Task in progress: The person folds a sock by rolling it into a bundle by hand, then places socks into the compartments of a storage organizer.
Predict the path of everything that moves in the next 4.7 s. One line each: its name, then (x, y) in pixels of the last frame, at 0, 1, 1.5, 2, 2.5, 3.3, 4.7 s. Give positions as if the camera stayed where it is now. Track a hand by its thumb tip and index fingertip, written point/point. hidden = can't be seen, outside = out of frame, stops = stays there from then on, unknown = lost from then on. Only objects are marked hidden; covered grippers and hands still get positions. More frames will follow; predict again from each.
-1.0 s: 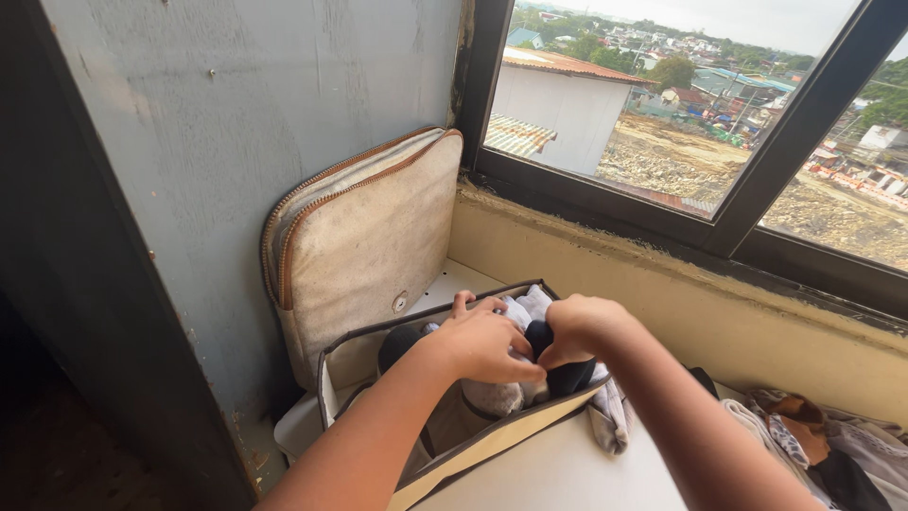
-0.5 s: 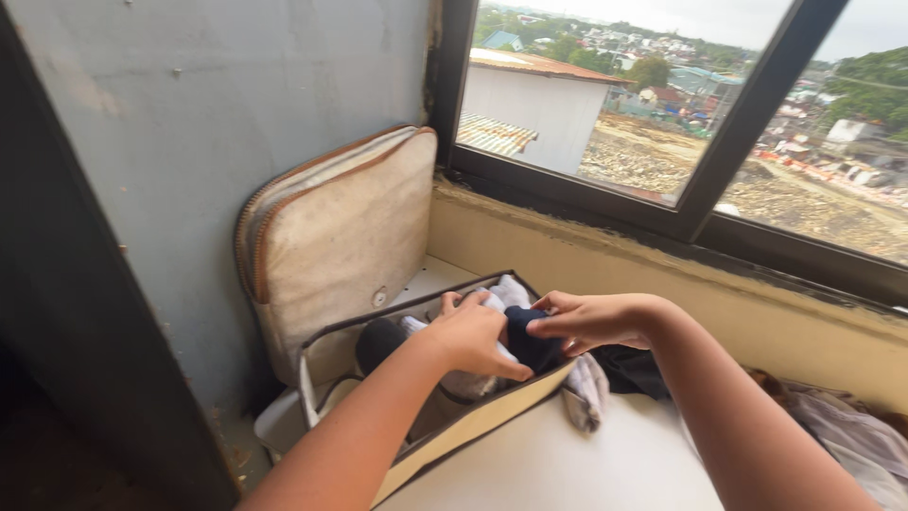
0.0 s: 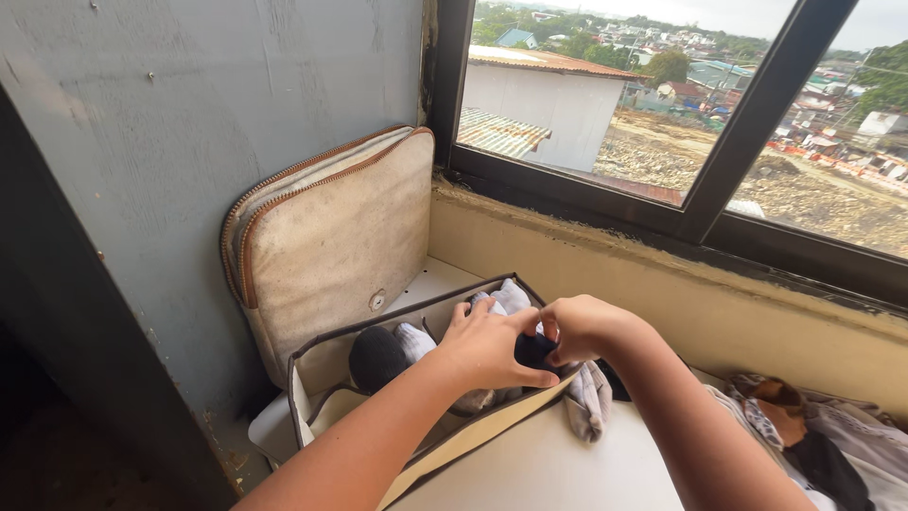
beige fabric sock organizer: (423, 390) (423, 390) (425, 387) (425, 389) (427, 400) (486, 346) (430, 346)
left hand: (548, 389)/(538, 330) (505, 344)/(509, 330) (547, 416)/(541, 345) (536, 402)/(543, 351) (425, 325)/(427, 293) (431, 321)/(432, 295) (374, 287)/(344, 258)
right hand: (555, 366)/(551, 339) (536, 339)/(539, 343) (554, 354)/(571, 346) (553, 347)/(562, 352) (510, 410)/(530, 355) (548, 396)/(540, 338) (519, 385)/(529, 349)

